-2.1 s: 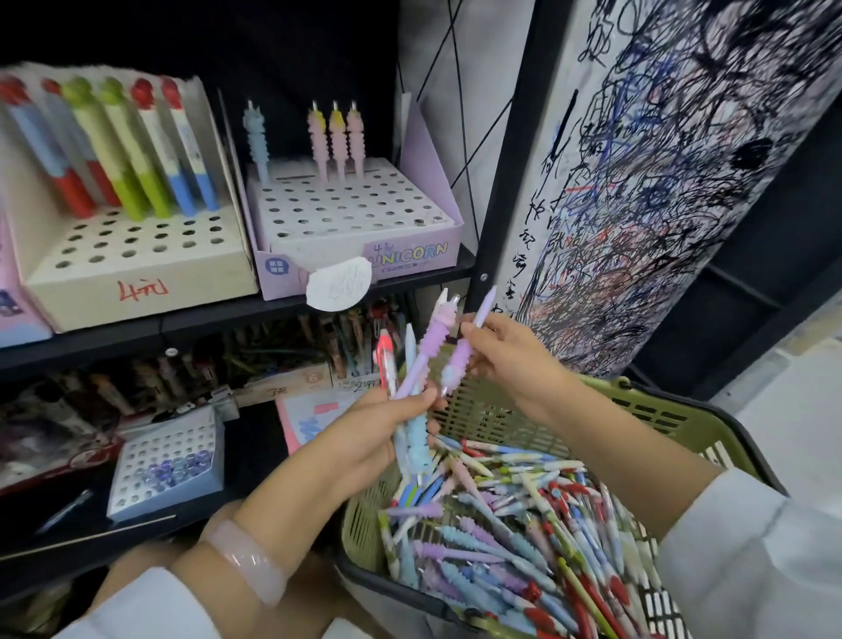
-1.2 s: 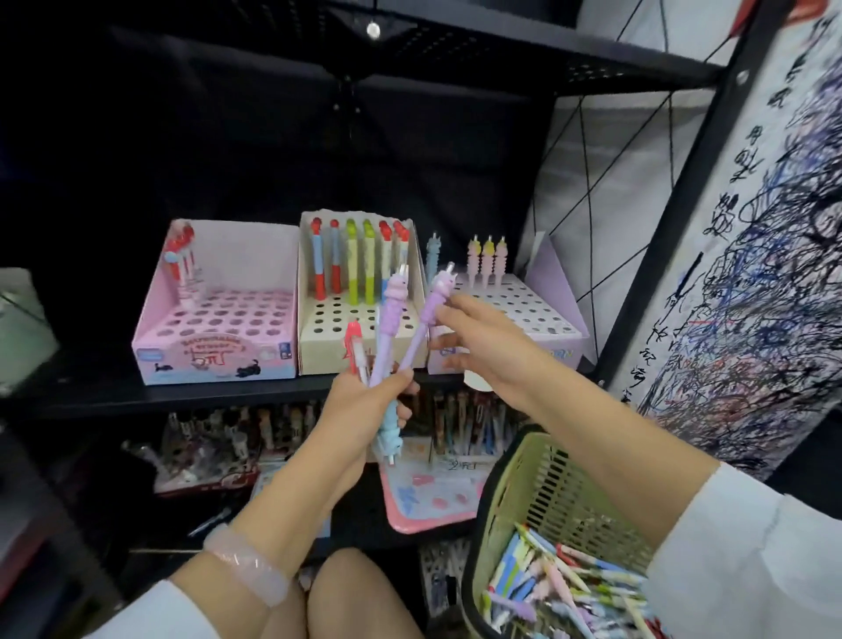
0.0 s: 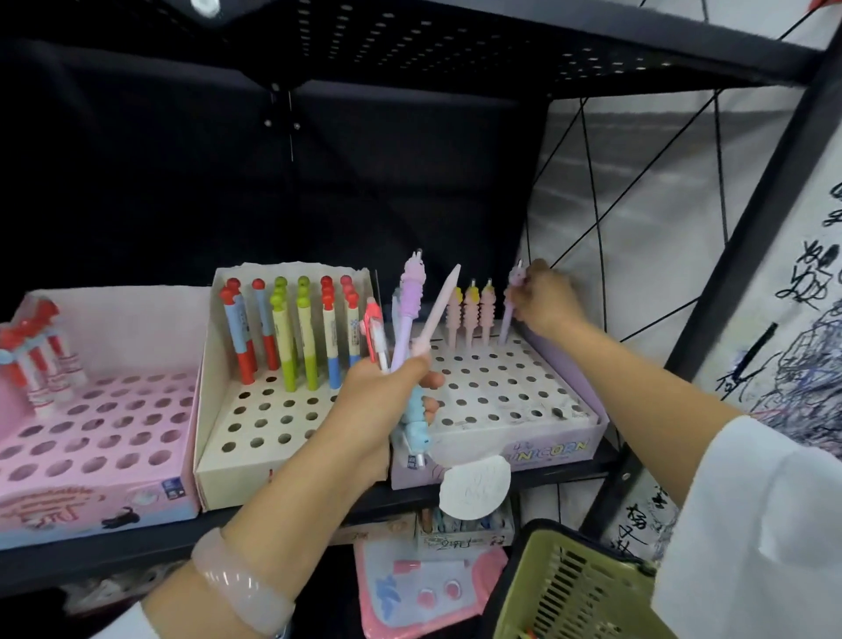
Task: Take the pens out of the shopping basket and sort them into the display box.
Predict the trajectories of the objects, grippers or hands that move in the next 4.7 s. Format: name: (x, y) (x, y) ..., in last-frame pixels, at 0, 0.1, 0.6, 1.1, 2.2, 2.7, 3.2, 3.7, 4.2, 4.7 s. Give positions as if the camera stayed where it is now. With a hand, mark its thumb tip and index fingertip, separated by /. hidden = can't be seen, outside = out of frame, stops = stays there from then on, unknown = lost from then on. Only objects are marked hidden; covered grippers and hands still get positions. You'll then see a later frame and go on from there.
purple unicorn pen: (408, 308) (407, 310) (403, 314) (381, 317) (449, 293) (530, 295) (522, 305) stops
pink unicorn pen: (434, 320) (434, 320) (445, 309) (482, 304) (460, 324) stops
blue unicorn pen: (414, 408) (415, 408) (418, 413) (392, 415) (418, 407) (418, 390) (410, 377) (414, 336) (434, 288) (424, 307)
white pen with coral clip: (376, 343) (375, 344) (377, 350) (355, 349) (390, 359) (385, 355) (377, 345) (343, 358) (330, 392) (330, 386)
left hand: (427, 356)/(427, 358) (428, 358)/(429, 363) (433, 354)/(434, 364) (410, 355)/(406, 375) (439, 379)/(432, 391) (417, 354)/(434, 375) (406, 336)/(432, 355) (376, 329)/(393, 337) (341, 352)/(351, 365) (332, 352)/(357, 354)
right hand: (510, 284)/(521, 282) (506, 293)/(512, 298) (449, 347)/(429, 340) (479, 300)/(483, 299) (465, 264)/(455, 272) (535, 277)/(546, 275) (536, 305)/(540, 307) (442, 340)/(442, 334) (437, 252)/(454, 268) (421, 276)/(436, 299)

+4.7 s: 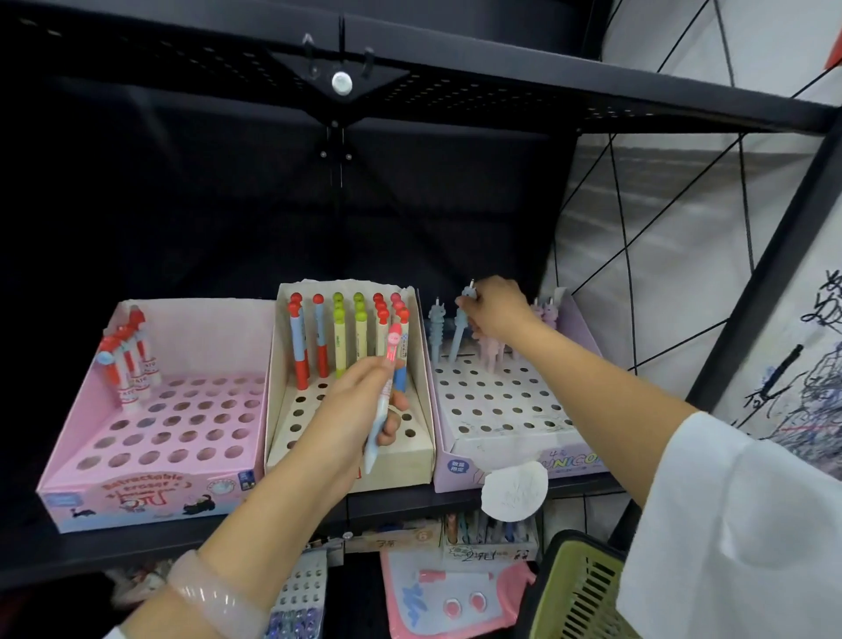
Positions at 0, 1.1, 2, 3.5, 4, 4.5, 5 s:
white pen with coral clip: (384, 393) (280, 391) (120, 322) hidden hidden hidden hidden
left hand: (386, 362)/(408, 365) (295, 367)/(308, 359) (54, 413)/(65, 390) outside/(609, 614) outside outside outside
right hand: (459, 294)/(473, 316) (284, 310)/(278, 313) (140, 260)/(166, 260) outside outside outside outside

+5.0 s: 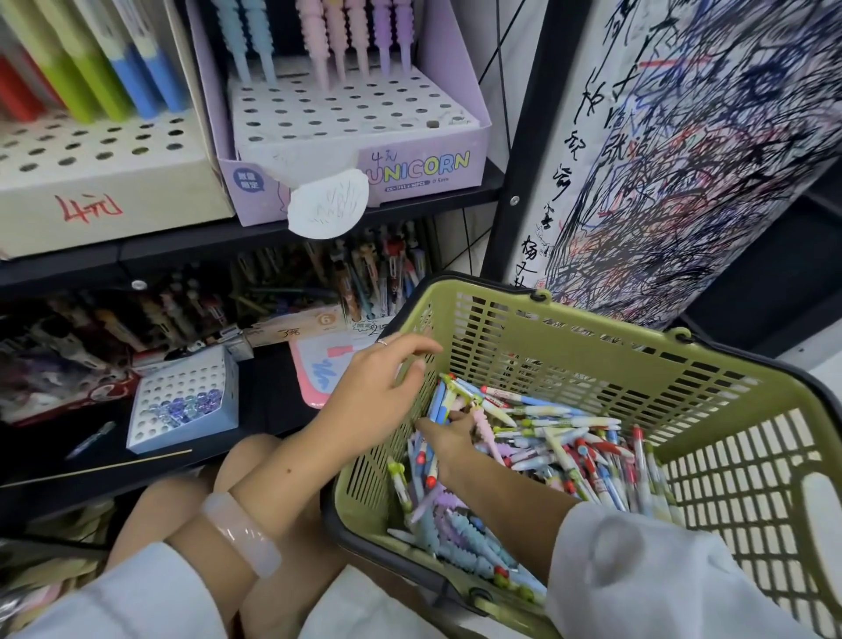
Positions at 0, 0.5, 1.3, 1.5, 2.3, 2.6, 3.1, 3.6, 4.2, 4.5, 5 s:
pink unicorn pen: hidden hidden (476, 261) (445, 247) (355, 196) (353, 197) (267, 123) outside outside outside outside
purple unicorn pen: hidden (433, 495) hidden hidden (426, 411) (418, 418) (358, 393) (98, 304) (73, 313) (93, 312) (213, 273)
blue and white pen with red top: hidden hidden hidden hidden (444, 386) (429, 343) (436, 179) outside (109, 37) hidden hidden
blue and white pen with red top: hidden hidden hidden hidden hidden hidden (247, 166) outside outside outside (77, 17)
blue and white pen with red top: hidden hidden hidden hidden (364, 303) (361, 310) (287, 269) outside outside outside (110, 148)
blue and white pen with pink-red top: hidden hidden hidden hidden (315, 245) (317, 249) (231, 212) outside outside outside (30, 67)
left hand: (421, 355)/(447, 345) (427, 367)/(446, 353) (488, 321)/(486, 305) (472, 298)/(487, 283) (394, 247)/(393, 262) (380, 242)/(383, 255) (311, 209)/(313, 219) outside outside outside (138, 89)/(132, 100)
right hand: (416, 419)/(447, 417) (435, 409)/(439, 391) (431, 346)/(479, 256) (439, 325)/(451, 260) (420, 340)/(416, 341) (431, 352)/(399, 305) (424, 210)/(410, 193) outside (117, 95)/(157, 126) outside outside

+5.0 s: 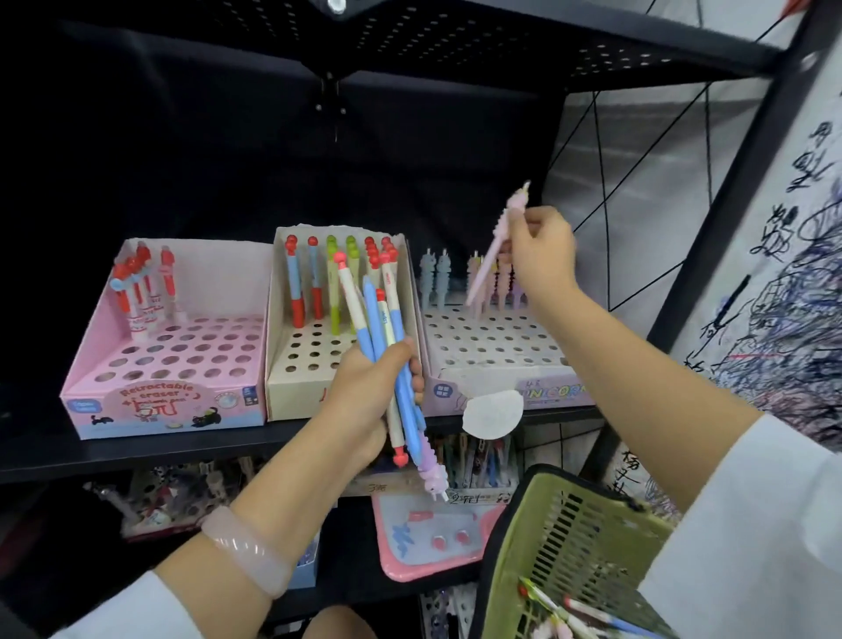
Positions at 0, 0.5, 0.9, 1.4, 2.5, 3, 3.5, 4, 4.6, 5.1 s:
pink unicorn pen: (497, 245) (503, 271) (494, 287) stops
purple unicorn pen: (428, 464) (432, 449) (422, 446) (423, 400) (505, 315) (554, 235) (534, 279) (529, 279) (522, 279) (522, 279)
blue and white pen with red top: (395, 306) (397, 306) (391, 302) (369, 280) (439, 286) (474, 264) (460, 268) (462, 266) (405, 262) (391, 296)
blue and white pen with red top: (384, 372) (387, 367) (380, 363) (366, 336) (405, 361) (449, 325) (433, 319) (435, 320) (299, 317) (301, 324)
blue and white pen with pink-red top: (360, 327) (365, 327) (357, 321) (336, 298) (398, 311) (439, 276) (420, 275) (422, 276) (275, 268) (276, 277)
green pen: hidden hidden hidden hidden hidden (453, 384) (449, 373) (446, 378) (373, 356) (308, 337)
left hand: (408, 339)/(410, 349) (412, 336)/(412, 344) (406, 330)/(407, 336) (390, 301)/(396, 309) (441, 324)/(436, 349) (478, 287)/(479, 305) (464, 284)/(466, 299) (464, 283)/(467, 297) (317, 263)/(317, 289) (328, 275)/(327, 302)
right hand: (517, 204)/(509, 219) (506, 248)/(512, 255) (501, 284)/(503, 285) (409, 404)/(411, 395) (516, 287)/(524, 307) (567, 194)/(559, 207) (538, 255)/(542, 265) (463, 232)/(454, 247) (405, 238)/(415, 242) (391, 262)/(403, 253)

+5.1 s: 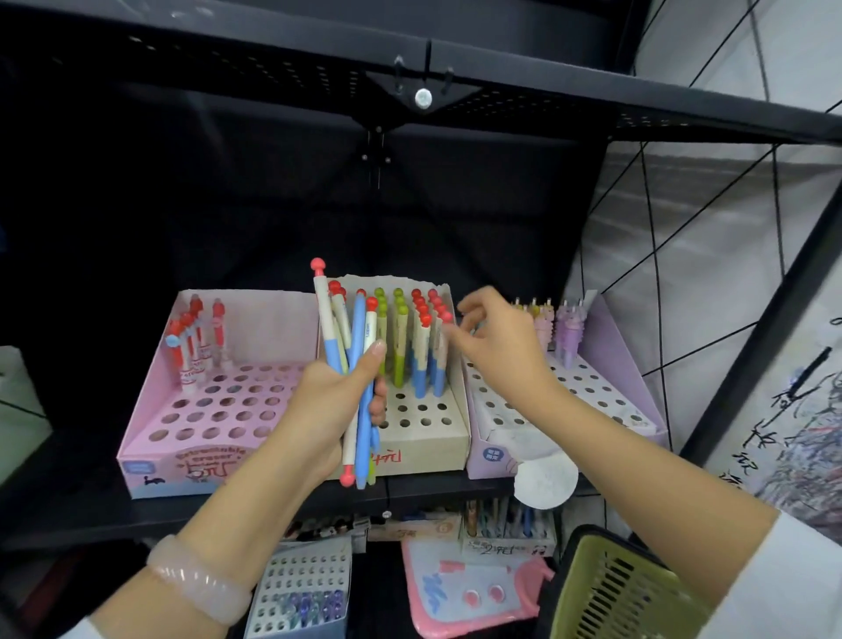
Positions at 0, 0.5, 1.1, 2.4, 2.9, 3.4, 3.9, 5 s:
blue and white pen with red top: (368, 356) (436, 313) (425, 365) (427, 369) (427, 369) (427, 369) hidden hidden
blue and white pen with red top: (354, 389) (349, 403) (345, 408) (451, 324) (465, 343) (452, 357) hidden hidden
blue and white pen with red top: hidden hidden hidden (347, 349) (362, 388) (360, 390) (388, 404) hidden
blue and white pen with pink-red top: (330, 340) (328, 353) (326, 359) (327, 329) (327, 357) (323, 365) (348, 376) (369, 379)
green pen: (360, 402) hidden hidden (335, 435) (344, 448) (341, 436) (365, 428) (354, 476)
left hand: (382, 338)/(379, 365) (360, 344)/(370, 381) (351, 342)/(365, 385) (357, 321)/(364, 339) (363, 361)/(378, 383) (358, 365)/(377, 388) (388, 376)/(400, 398) (385, 403)/(402, 387)
right hand: (440, 319)/(453, 311) (450, 263)/(449, 282) (417, 347)/(436, 356) (444, 343)/(456, 351) (456, 324)/(470, 338) (438, 354)/(459, 368) (389, 358)/(384, 377) (346, 366)/(364, 390)

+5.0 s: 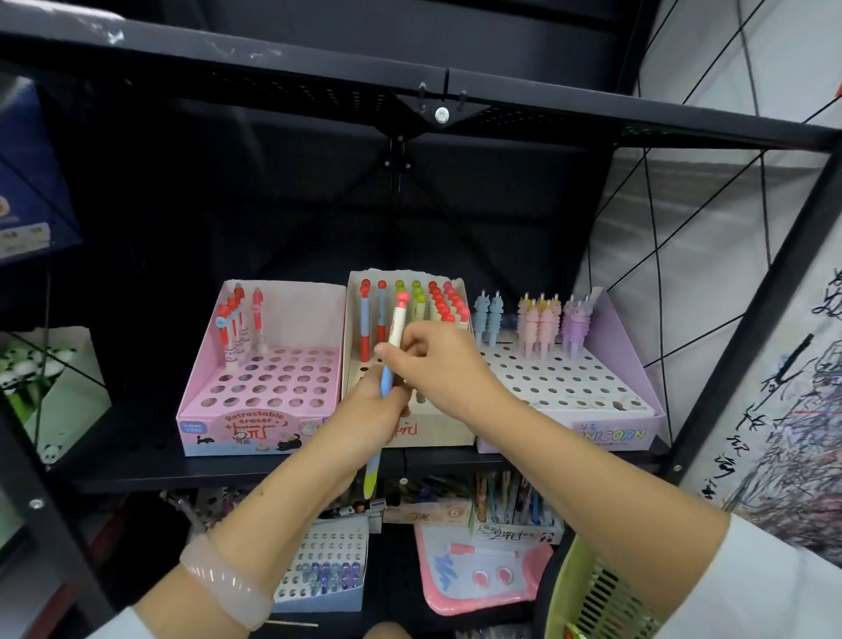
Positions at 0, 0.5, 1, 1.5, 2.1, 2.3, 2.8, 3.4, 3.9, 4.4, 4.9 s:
blue and white pen with pink-red top: (392, 353) (483, 338) (464, 371) (464, 371) (464, 371) (464, 371) (464, 371) (464, 371) hidden hidden hidden
green pen: (376, 441) (380, 397) (394, 393) (411, 323) (413, 314) (409, 331) (399, 334) (421, 349) hidden hidden hidden
left hand: (404, 378)/(420, 363) (387, 371)/(408, 365) (398, 373)/(411, 372) (356, 347)/(368, 336) (356, 365)/(368, 350) (360, 366)/(371, 355) (376, 367)/(395, 356) (618, 600)/(642, 607) outside outside outside
right hand: (372, 341)/(388, 362) (476, 320)/(484, 331) (421, 330)/(424, 333) (415, 285)/(424, 289) (420, 276)/(428, 279) (414, 301)/(425, 304) (409, 300)/(392, 290) (644, 554)/(626, 552) outside outside outside

